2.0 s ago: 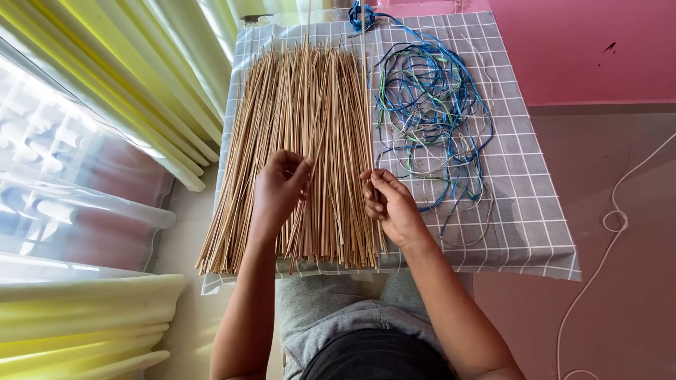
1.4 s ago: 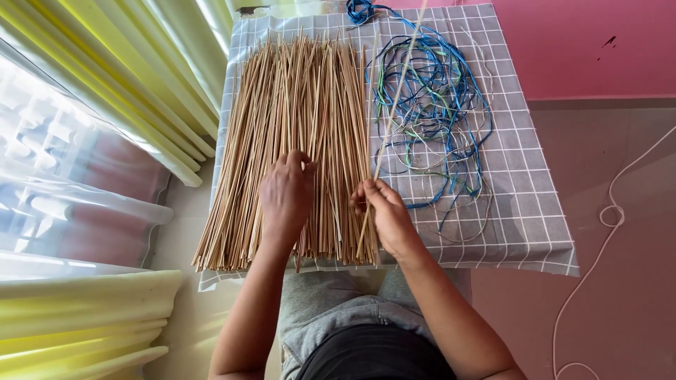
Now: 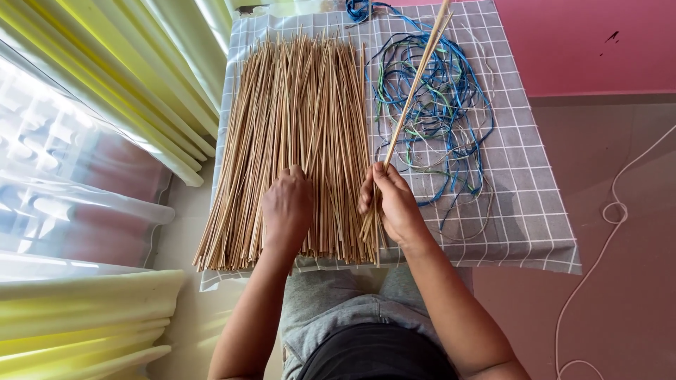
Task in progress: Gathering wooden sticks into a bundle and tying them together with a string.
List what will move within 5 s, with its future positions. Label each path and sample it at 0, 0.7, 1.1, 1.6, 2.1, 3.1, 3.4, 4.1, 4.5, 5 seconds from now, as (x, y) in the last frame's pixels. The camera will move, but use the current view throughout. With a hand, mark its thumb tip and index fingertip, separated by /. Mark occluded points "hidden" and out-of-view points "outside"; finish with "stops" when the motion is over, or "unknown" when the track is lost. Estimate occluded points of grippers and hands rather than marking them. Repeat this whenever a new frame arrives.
bundle of thin wooden sticks: (406, 114) (372, 114) (407, 120) (397, 120) (350, 129) (374, 125) (415, 124) (400, 124) (398, 124) (351, 124)
left hand: (307, 182)/(298, 182) (347, 191)/(346, 191) (308, 182)/(301, 186) (307, 174)/(302, 182) (326, 162)/(324, 168) (351, 172)/(350, 179) (324, 168)/(310, 170) (306, 170)/(303, 178) (300, 165)/(301, 156) (340, 160)/(333, 150)
right hand: (377, 162)/(368, 175) (350, 163)/(343, 169) (390, 158)/(381, 174) (386, 165)/(378, 181) (355, 185)/(349, 203) (355, 182)/(354, 195) (395, 171)/(385, 186) (388, 174)/(380, 189) (386, 172)/(373, 185) (343, 189)/(339, 196)

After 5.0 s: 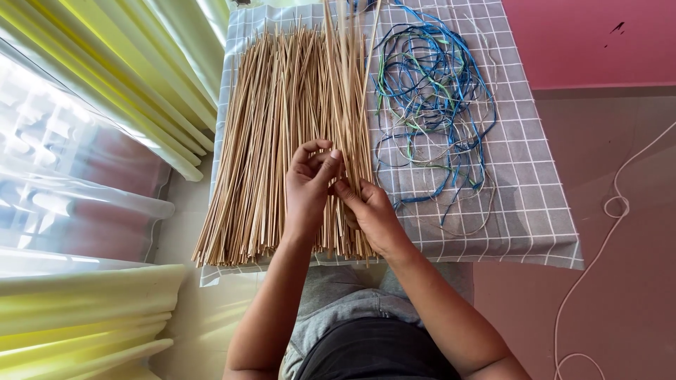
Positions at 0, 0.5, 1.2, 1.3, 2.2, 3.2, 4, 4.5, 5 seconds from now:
bundle of thin wooden sticks: (349, 118) (396, 119) (350, 118) (348, 116) (275, 122) (322, 101) (373, 105) (378, 110) (366, 115)
left hand: (337, 154)/(331, 144) (321, 169)/(308, 169) (352, 166)/(346, 167) (340, 150)/(348, 156) (263, 131)/(291, 138) (338, 152)/(357, 156) (319, 162)/(306, 169) (310, 155)/(305, 164) (296, 165)/(293, 173)
right hand: (341, 184)/(337, 191) (377, 172)/(370, 182) (348, 180)/(342, 191) (347, 179)/(341, 194) (372, 183)/(346, 194) (353, 192)/(345, 209) (376, 175)/(368, 191) (379, 173)/(370, 189) (368, 176)/(358, 189)

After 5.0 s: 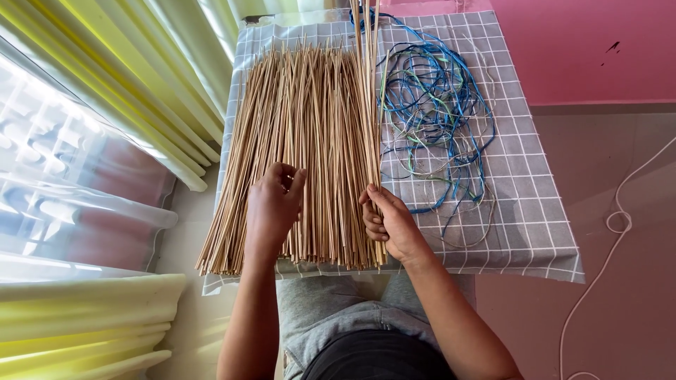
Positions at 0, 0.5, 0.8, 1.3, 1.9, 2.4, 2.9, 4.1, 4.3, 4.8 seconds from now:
left hand: (302, 175)/(299, 182) (326, 168)/(325, 173) (293, 177)/(280, 177) (296, 170)/(290, 169) (300, 166)/(299, 163) (266, 180)/(261, 185) (276, 167)/(276, 166) (284, 172)/(277, 174) (282, 171)/(277, 175) (329, 176)/(327, 177)
right hand: (373, 187)/(362, 199) (355, 193)/(349, 209) (367, 191)/(360, 206) (368, 193)/(360, 206) (360, 194)/(355, 211) (367, 190)/(359, 205) (367, 189)/(359, 204) (369, 192)/(360, 202) (370, 194)/(361, 203) (352, 194)/(348, 205)

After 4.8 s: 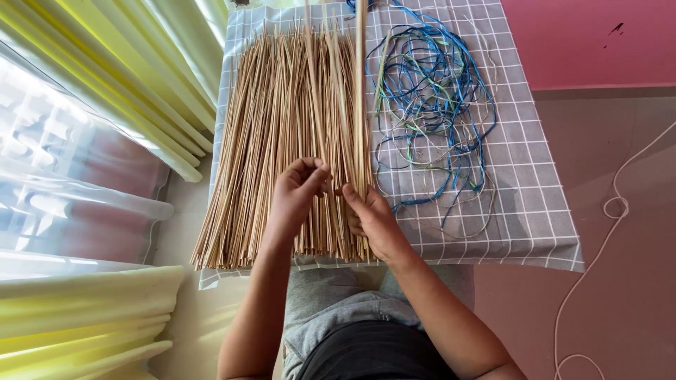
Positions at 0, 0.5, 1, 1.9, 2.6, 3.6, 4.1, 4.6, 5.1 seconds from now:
bundle of thin wooden sticks: (360, 121) (362, 122) (376, 121) (372, 123) (370, 123) (429, 110) (406, 110) (406, 114) (413, 118)
left hand: (326, 168)/(323, 168) (343, 168)/(343, 172) (332, 174)/(318, 172) (322, 172)/(323, 178) (337, 182)/(341, 187) (352, 211)/(355, 215) (355, 210)/(362, 210) (337, 192)/(335, 193) (346, 177)/(330, 178)
right hand: (349, 186)/(344, 197) (363, 184)/(360, 207) (377, 181)/(371, 199) (366, 186)/(355, 197) (347, 173)/(345, 177) (388, 133)/(386, 135) (375, 141)/(367, 147) (389, 155)/(376, 171) (408, 161)/(384, 176)

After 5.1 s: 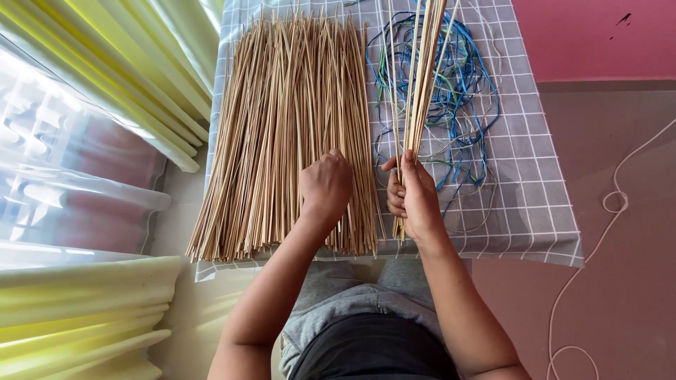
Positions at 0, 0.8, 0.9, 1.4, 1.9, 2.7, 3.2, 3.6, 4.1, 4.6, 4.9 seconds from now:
bundle of thin wooden sticks: (417, 108) (398, 108) (395, 111) (395, 106) (404, 109) (373, 113) (386, 113) (380, 114) (356, 116) (401, 113) (431, 113)
left hand: (347, 168)/(331, 170) (333, 163)/(333, 166) (341, 167)/(342, 170) (309, 167)/(297, 167) (292, 167)/(290, 170) (283, 157)/(279, 157) (277, 167)/(274, 171) (310, 165)/(307, 163) (341, 170)/(339, 170) (358, 163)/(355, 165) (361, 145)/(363, 141)
right hand: (411, 153)/(387, 167) (376, 160)/(366, 165) (367, 159)/(356, 163) (383, 158)/(373, 176) (385, 160)/(377, 178) (370, 171)/(361, 189) (371, 171)/(364, 185) (365, 168)/(354, 179) (343, 172)/(343, 182) (387, 164)/(380, 175) (408, 162)/(399, 172)

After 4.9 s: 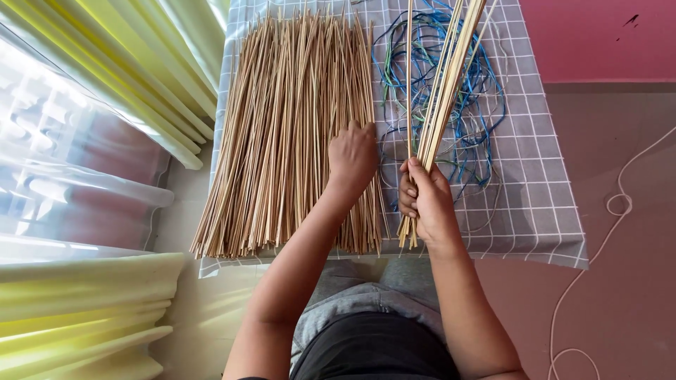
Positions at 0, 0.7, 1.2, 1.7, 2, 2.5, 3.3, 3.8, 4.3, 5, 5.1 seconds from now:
bundle of thin wooden sticks: (438, 111) (436, 110) (416, 110) (416, 111) (424, 113) (396, 113) (396, 117) (397, 117) (382, 118) (408, 116) (406, 116)
left hand: (366, 142)/(368, 139) (351, 132)/(352, 136) (356, 122)/(356, 125) (342, 158)/(326, 160) (333, 159)/(324, 166) (349, 163)/(345, 165) (305, 165)/(304, 168) (314, 177)/(312, 176) (353, 202)/(352, 199) (278, 176)/(274, 180) (284, 177)/(280, 178)
right hand: (414, 160)/(405, 170) (411, 163)/(403, 172) (394, 154)/(382, 165) (394, 161)/(388, 174) (400, 164)/(396, 176) (377, 167)/(365, 175) (381, 171)/(375, 186) (374, 173)/(365, 184) (359, 176)/(349, 185) (384, 170)/(376, 183) (382, 171)/(373, 183)

